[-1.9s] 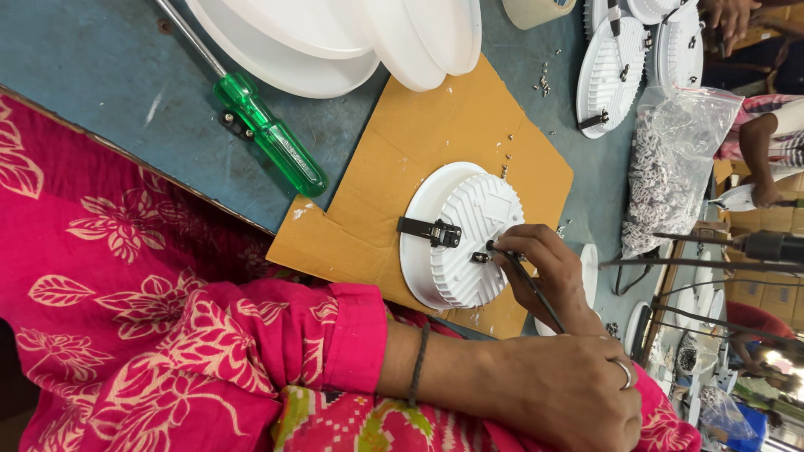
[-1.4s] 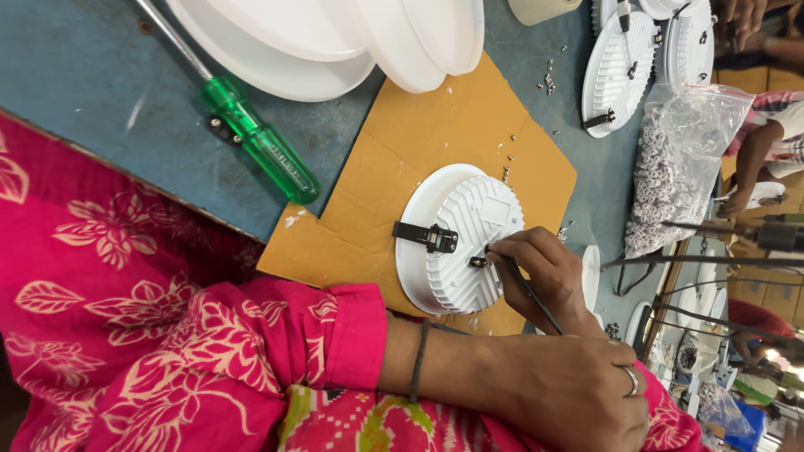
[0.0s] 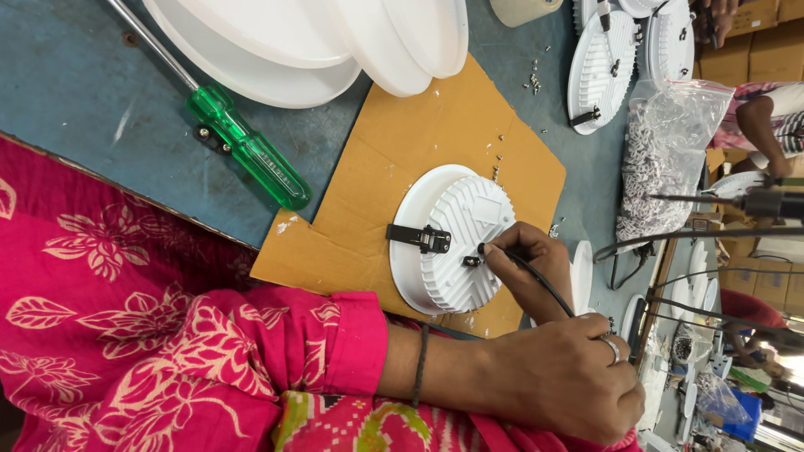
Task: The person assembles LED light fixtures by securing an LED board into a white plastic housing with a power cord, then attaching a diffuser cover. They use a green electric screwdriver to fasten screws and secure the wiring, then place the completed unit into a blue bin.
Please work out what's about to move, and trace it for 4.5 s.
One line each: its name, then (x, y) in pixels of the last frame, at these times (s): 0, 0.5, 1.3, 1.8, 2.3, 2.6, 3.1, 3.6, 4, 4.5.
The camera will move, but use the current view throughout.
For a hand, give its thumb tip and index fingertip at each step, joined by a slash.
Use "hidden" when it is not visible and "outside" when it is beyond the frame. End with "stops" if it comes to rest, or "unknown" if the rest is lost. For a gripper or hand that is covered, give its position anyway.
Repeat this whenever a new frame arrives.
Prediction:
black power cord: (543, 281) (529, 292) (545, 279) (530, 297) (549, 315) (551, 313) (544, 309) (540, 283) (549, 296) (554, 294)
left hand: (612, 403)/(595, 389) (617, 412)/(601, 391) (613, 397)/(603, 382) (633, 425)/(618, 406) (620, 423)/(599, 406) (621, 415)/(599, 402) (617, 408)/(593, 398) (611, 403)/(600, 387) (602, 408)/(589, 393) (619, 445)/(598, 404)
right hand: (487, 250)/(493, 253) (488, 257)/(497, 256) (493, 252)/(499, 253) (498, 278)/(493, 254) (512, 278)/(493, 251) (513, 273)/(496, 250) (496, 270)/(494, 255) (502, 266)/(499, 244) (495, 254)/(497, 263) (499, 253)/(502, 269)

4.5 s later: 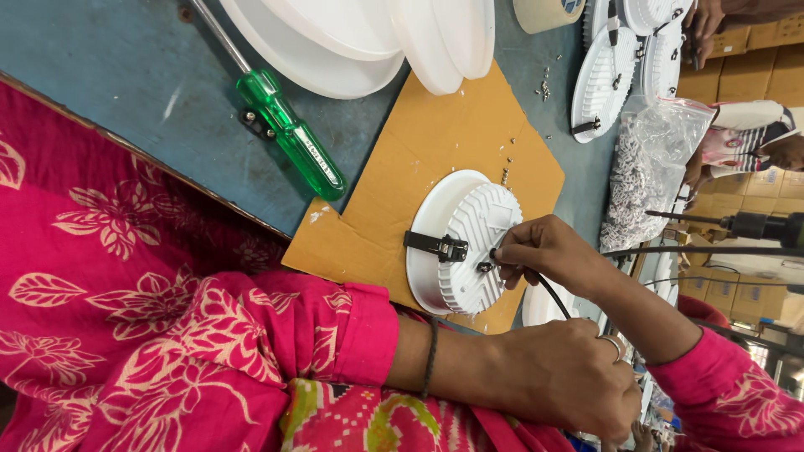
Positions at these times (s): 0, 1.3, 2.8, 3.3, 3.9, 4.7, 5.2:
white round light housing: (464, 242) (464, 242) (464, 242) (444, 249) (428, 242) (437, 241) (436, 221)
black power cord: (553, 294) (552, 292) (459, 297) (438, 320) (420, 324) (424, 316) (425, 265)
small black cable clamp: (485, 266) (485, 266) (485, 266) (458, 264) (438, 249) (450, 252) hidden
left hand: (609, 432)/(591, 395) (620, 395)/(614, 383) (453, 410)/(453, 394) (433, 274)/(444, 253) (404, 274)/(413, 243) (432, 265)/(445, 241) (450, 241)/(450, 228)
right hand: (501, 252)/(502, 267) (519, 257)/(500, 257) (484, 260)/(467, 246) (465, 264)/(452, 246) (430, 265)/(438, 242) (435, 258)/(450, 235) (439, 229)/(456, 208)

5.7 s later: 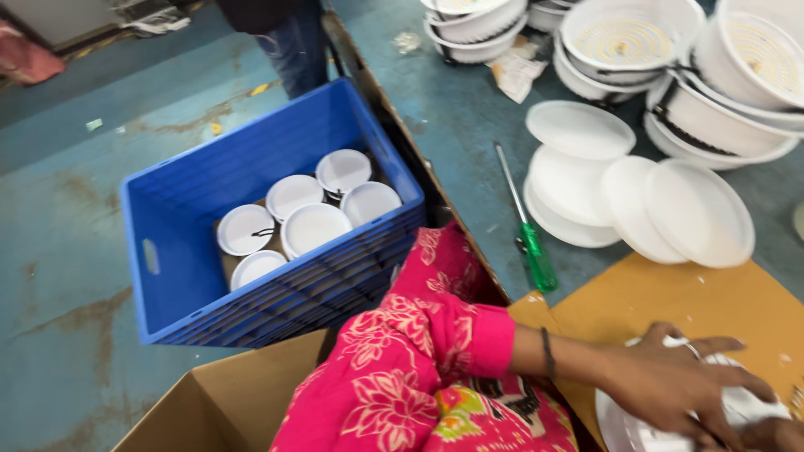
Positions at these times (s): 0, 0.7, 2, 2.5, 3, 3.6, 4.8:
white round light housing: (691, 402) (665, 437) (681, 450) (671, 440) (671, 440) (671, 440) (673, 424)
left hand: outside (650, 450)/outside outside/(689, 443) (697, 448)/(707, 438) outside outside outside
right hand: (709, 436)/(741, 417) outside outside outside outside outside outside

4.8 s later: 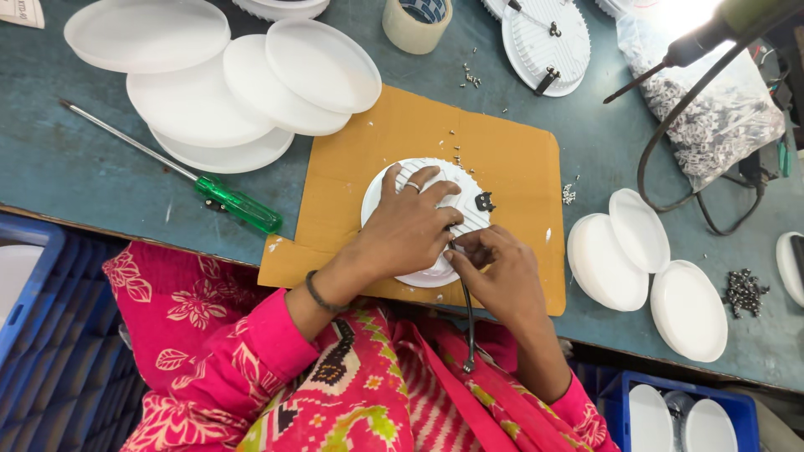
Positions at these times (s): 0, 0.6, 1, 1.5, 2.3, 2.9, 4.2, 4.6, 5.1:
black power cord: (469, 301) (479, 284) (479, 282) (477, 276) (479, 273) (481, 217) (522, 239) (518, 248) (497, 266)
left hand: (444, 234)/(454, 220) (431, 246)/(438, 242) (431, 211)/(443, 209) (436, 207)/(436, 204) (427, 215)/(441, 203) (487, 311)/(506, 297) (571, 309)/(591, 289) (573, 317)/(587, 295) (544, 349)/(559, 331)
right hand: (450, 256)/(459, 247) (460, 236)/(465, 237) (460, 233)/(466, 232) (461, 229)/(464, 228) (459, 228)/(462, 221) (460, 219)/(462, 212) (473, 216)/(479, 206) (461, 217)/(462, 208) (481, 223)/(475, 190)

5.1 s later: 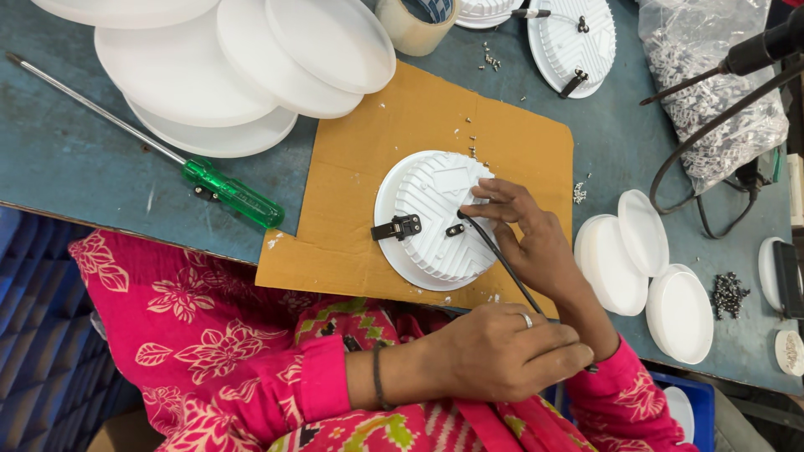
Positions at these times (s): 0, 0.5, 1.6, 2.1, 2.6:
black power cord: (513, 274) (490, 299) (475, 306) stops
left hand: (561, 366)/(579, 350) (432, 259)/(431, 239) (421, 253)/(437, 220) (412, 250)/(443, 225) (439, 238)/(450, 227)
right hand: (494, 223)/(493, 189) (471, 222)/(473, 180) (447, 247)/(456, 198) (444, 246)/(479, 164) (443, 247)/(476, 176)

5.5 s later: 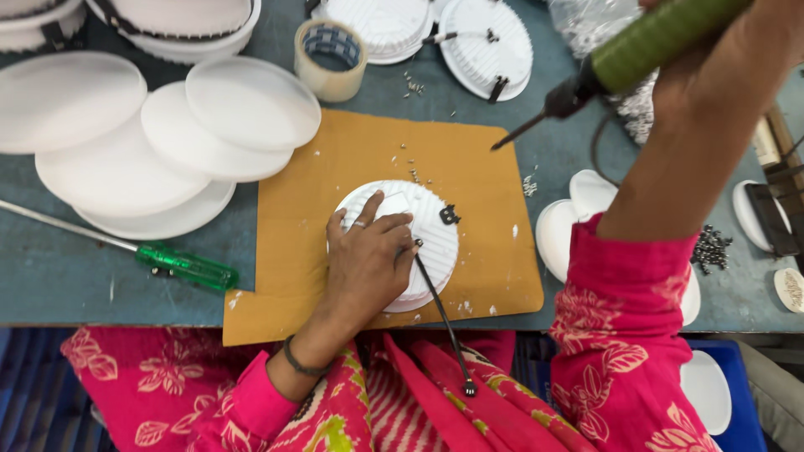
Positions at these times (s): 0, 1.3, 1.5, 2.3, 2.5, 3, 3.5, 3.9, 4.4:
green electric screwdriver: (641, 48) (598, 182) (587, 192) (593, 181) (599, 171) (599, 175) (593, 168) (577, 182) (620, 188)
left hand: (408, 248)/(407, 245) (419, 255)/(417, 229) (419, 255)/(416, 229) (418, 255)/(416, 226) (417, 254)/(414, 222) (411, 253)/(410, 225) (423, 274)/(411, 225) (425, 276)/(412, 224) (421, 334)/(431, 255)
right hand: outside (753, 228)/(592, 175) (725, 213)/(590, 171) (747, 211)/(591, 140) (756, 208)/(616, 127) (751, 209)/(618, 160) (742, 203)/(613, 115) (717, 202)/(580, 136) (730, 163)/(653, 133)

